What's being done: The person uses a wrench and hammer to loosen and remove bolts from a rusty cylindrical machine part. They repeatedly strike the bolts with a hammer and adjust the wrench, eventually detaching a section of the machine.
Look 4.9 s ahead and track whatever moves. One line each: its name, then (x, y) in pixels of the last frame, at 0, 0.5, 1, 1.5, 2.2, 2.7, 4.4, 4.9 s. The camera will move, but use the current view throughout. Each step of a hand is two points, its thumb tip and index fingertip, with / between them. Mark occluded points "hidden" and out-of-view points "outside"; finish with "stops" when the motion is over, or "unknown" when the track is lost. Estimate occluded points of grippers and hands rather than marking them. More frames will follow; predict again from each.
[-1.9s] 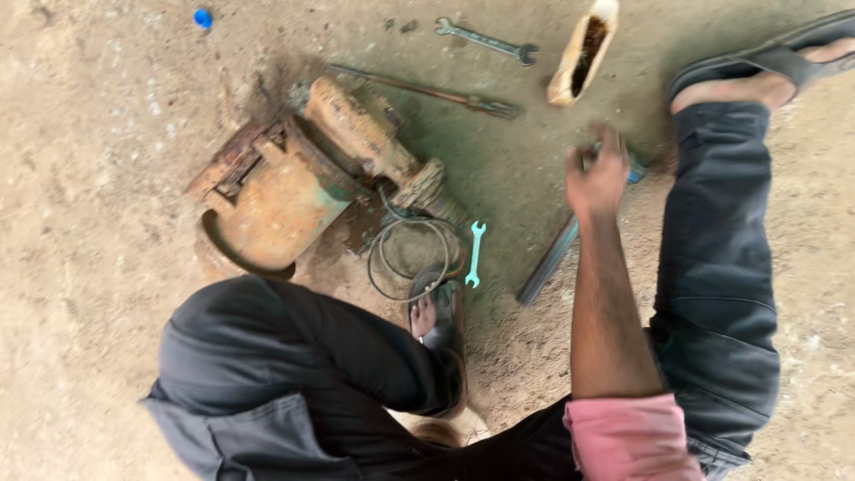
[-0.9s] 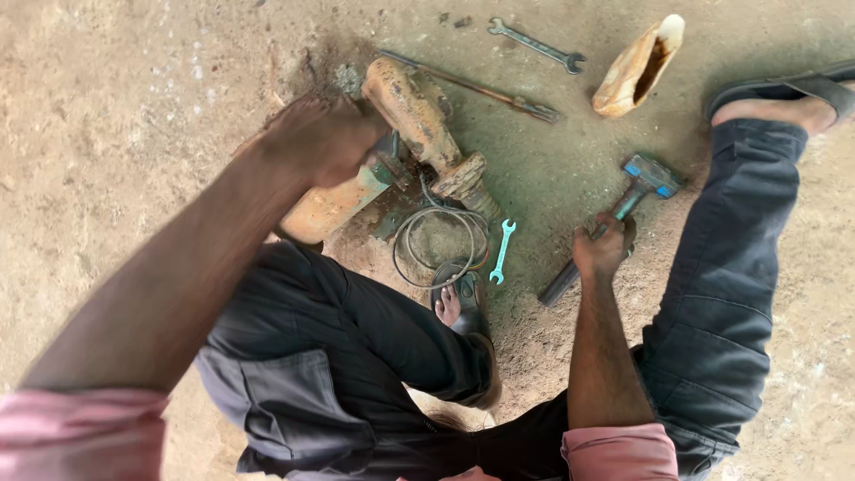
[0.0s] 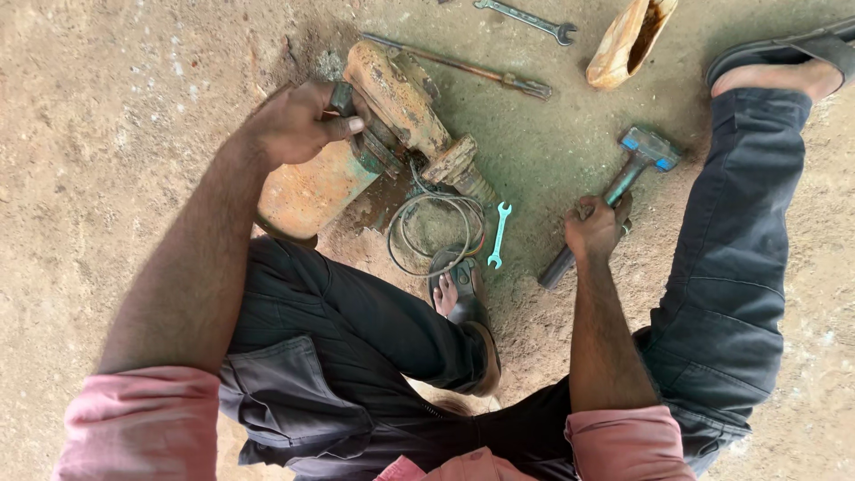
sledge hammer with blue-marked head: (616, 190) (614, 191) (615, 190) (616, 190) (604, 183) (448, 272) (445, 278) (433, 260)
dark steel chisel: (346, 107) (339, 99) (340, 97) (340, 96) (325, 75) (424, 32) hidden hidden
left hand: (360, 128)/(361, 130) (350, 107)/(365, 105) (352, 105)/(365, 101) (349, 107)/(364, 103) (334, 92)/(332, 91) (458, 49)/(439, 37) (427, 67)/(398, 73) unknown
right hand: (570, 209)/(579, 200) (570, 208)/(579, 202) (569, 211)/(578, 202) (571, 209)/(587, 194) (581, 186)/(608, 173) (404, 309)/(399, 292) (417, 303)/(431, 291) (427, 280)/(433, 248)

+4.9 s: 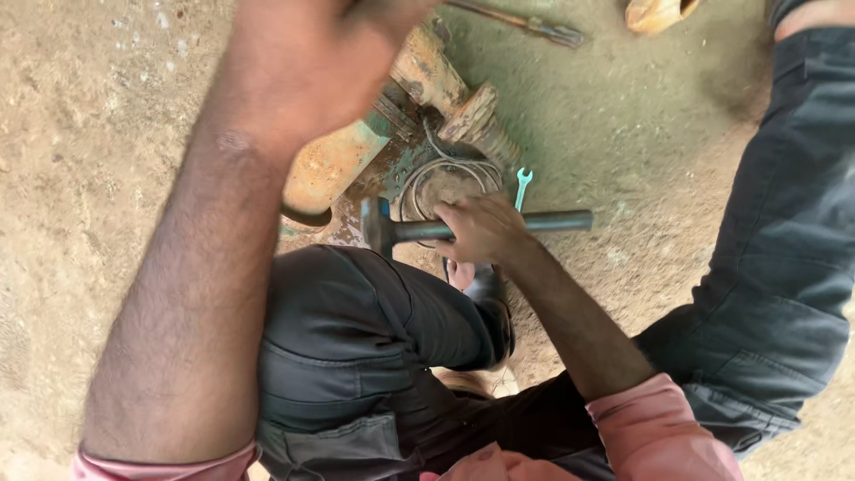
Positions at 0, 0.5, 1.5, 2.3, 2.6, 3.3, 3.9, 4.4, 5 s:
sledge hammer with blue-marked head: (448, 230) (482, 159) (469, 191) (572, 163) (419, 211) (423, 198) (493, 199) (558, 133) (578, 170)
dark steel chisel: hidden hidden outside outside outside hidden hidden hidden (430, 24)
right hand: (441, 251)/(447, 216) (444, 162)/(450, 162) (442, 196)/(493, 179) (500, 166)/(507, 164) (401, 227)/(407, 224) (404, 213)/(413, 211) (470, 192)/(459, 195) (520, 151)/(532, 151) (562, 182)/(588, 167)

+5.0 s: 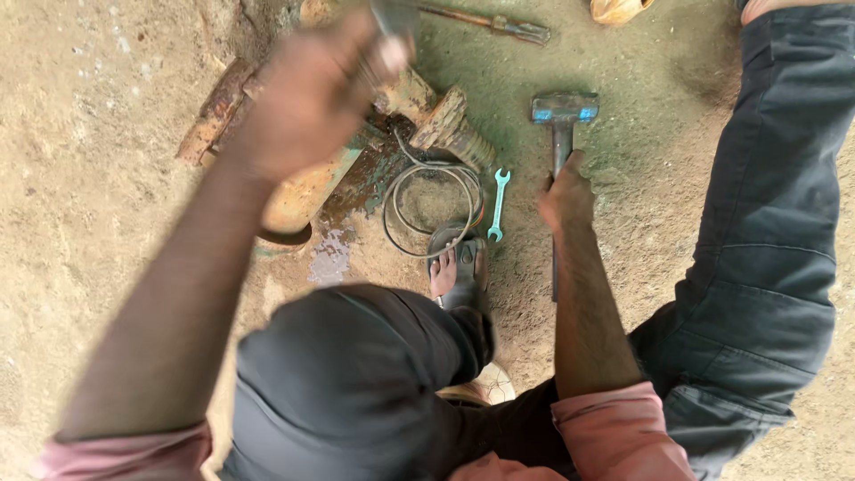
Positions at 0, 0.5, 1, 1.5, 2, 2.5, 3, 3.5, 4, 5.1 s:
sledge hammer with blue-marked head: (562, 163) (559, 173) (561, 173) (567, 169) (483, 200) (665, 212) (535, 203) (539, 204) (534, 204) (546, 204)
dark steel chisel: (389, 33) (424, 159) (405, 136) (406, 137) (407, 134) (409, 134) (408, 135) (412, 133) (411, 131) (422, 135)
left hand: (384, 62)/(401, 52) (453, 172)/(471, 163) (428, 160)/(446, 133) (427, 138)/(440, 126) (425, 136)/(435, 112) (429, 133)/(433, 114) (428, 141)/(438, 120) (428, 134)/(444, 112) (432, 128)/(440, 116) (439, 145)/(450, 120)
right hand: (547, 176)/(572, 159) (543, 184)/(568, 169) (545, 187)/(569, 170) (532, 182)/(540, 174) (444, 222)/(454, 217) (612, 192)/(613, 203) (504, 202)/(512, 209) (512, 204)/(521, 212) (499, 210)/(510, 214) (518, 200)/(528, 209)

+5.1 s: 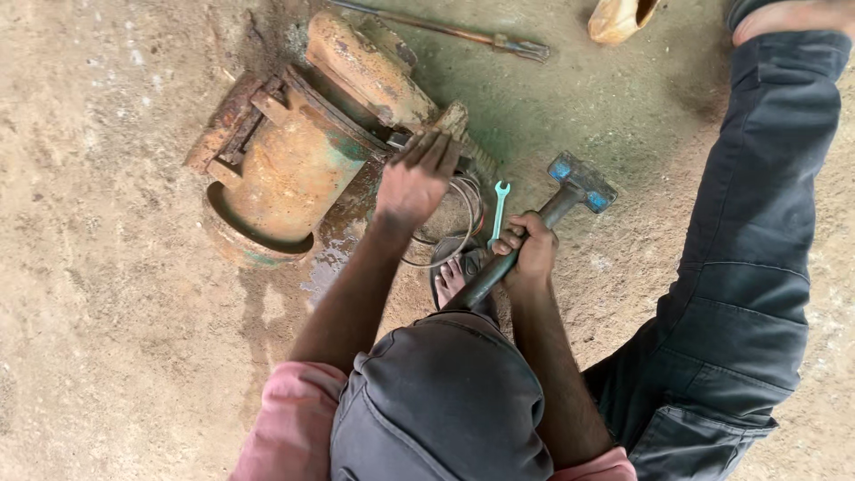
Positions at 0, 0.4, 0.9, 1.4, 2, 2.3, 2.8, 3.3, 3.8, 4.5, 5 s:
sledge hammer with blue-marked head: (545, 219) (542, 216) (538, 213) (529, 210) (528, 210) (714, 234) (538, 210) (534, 213) (543, 212) (518, 213) (545, 212)
dark steel chisel: (425, 151) (419, 150) (418, 148) (416, 146) (417, 142) (421, 145) (419, 150) (416, 148) (416, 147) (409, 143) (416, 149)
left hand: (441, 160)/(452, 137) (432, 154)/(448, 132) (432, 150)/(444, 130) (437, 143)/(443, 129) (435, 136)/(438, 121) (432, 146)/(439, 125) (434, 150)/(442, 138) (435, 154)/(446, 139) (434, 145)/(441, 132) (429, 142)/(438, 128) (431, 151)/(440, 135)
right hand: (518, 215)/(528, 224) (516, 219)/(524, 225) (508, 219)/(518, 226) (494, 220)/(503, 224) (511, 220)/(506, 224) (662, 206)/(662, 214) (507, 216)/(518, 224) (507, 220)/(516, 228) (513, 221)/(522, 228) (479, 236)/(486, 234) (515, 221)/(523, 228)

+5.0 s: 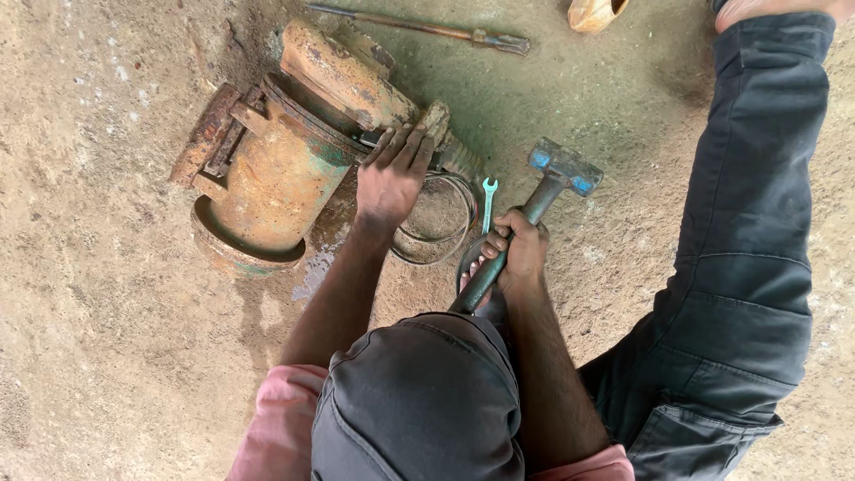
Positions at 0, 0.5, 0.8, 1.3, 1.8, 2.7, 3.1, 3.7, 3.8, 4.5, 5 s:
sledge hammer with blue-marked head: (534, 206) (654, 214) (486, 211) (523, 209) (524, 210) (498, 211) (535, 203) (621, 122) stops
dark steel chisel: (402, 150) (397, 147) (395, 145) (396, 150) (395, 153) (393, 147) (401, 164) (252, 154) (252, 156) (268, 159) (287, 152)
small shiny open-ended wrench: (488, 210) (488, 210) (488, 210) (488, 210) (488, 210) (488, 210) (488, 210) (478, 206) (475, 205) (511, 142) (332, 125)
rusty cylindrical pump motor: (295, 147) (295, 147) (295, 147) (295, 147) (295, 147) (295, 147) (295, 147) (298, 149) (297, 149) (310, 157) (310, 153)
left hand: (417, 151)/(425, 134) (422, 147)/(429, 128) (415, 138)/(425, 115) (414, 151)/(426, 127) (413, 160)/(419, 125) (405, 151)/(416, 122) (393, 169)/(411, 147) (262, 146)/(258, 149) (262, 145)/(254, 150) (280, 149)/(257, 150) (296, 143)/(269, 138)
right hand: (504, 217)/(513, 223) (606, 203)/(610, 207) (460, 237)/(468, 238) (489, 222)/(502, 230) (493, 222)/(503, 230) (468, 232)/(473, 235) (512, 206)/(518, 208) (475, 208)/(495, 192) (473, 206)/(492, 187) (544, 144)/(550, 136) (388, 136)/(391, 127)

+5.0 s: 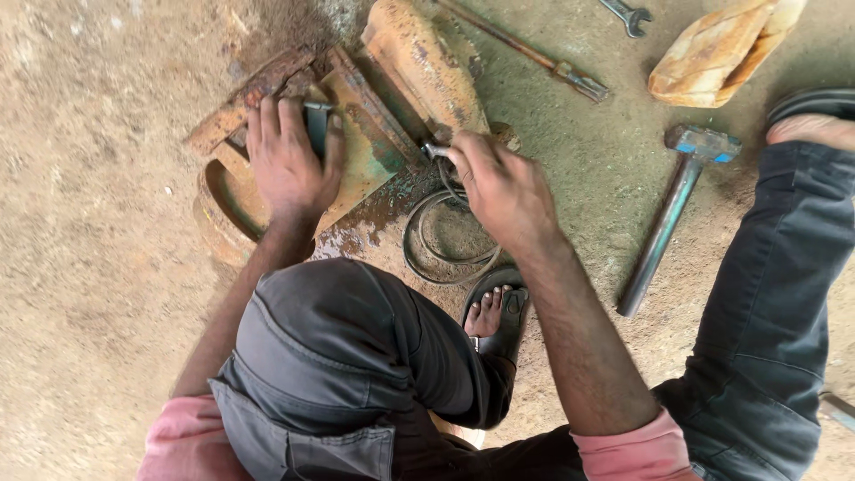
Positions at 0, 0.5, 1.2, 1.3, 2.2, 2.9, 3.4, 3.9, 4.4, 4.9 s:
dark steel chisel: (317, 127) (323, 123) (326, 124) (328, 124) (326, 125) (329, 119) (336, 124) (332, 124) (332, 125) (321, 124)
small shiny open-ended wrench: (448, 154) (445, 175) (449, 160) (439, 152) (439, 163) (436, 158) (441, 157) (438, 157) (439, 160) (432, 157)
left hand: (331, 120)/(298, 104) (338, 119)/(302, 103) (339, 120)/(303, 103) (342, 118)/(304, 101) (338, 126)/(299, 105) (340, 119)/(306, 102) (350, 126)/(313, 107) (341, 120)/(308, 103) (345, 121)/(311, 110) (333, 119)/(302, 106)
right hand: (453, 151)/(458, 141) (448, 181)/(452, 170) (472, 170)/(471, 164) (463, 157)/(461, 153) (456, 191)/(449, 157) (456, 192)/(455, 161) (459, 178)/(464, 171) (443, 167)/(458, 170) (442, 171)/(459, 171) (432, 167)/(448, 175)

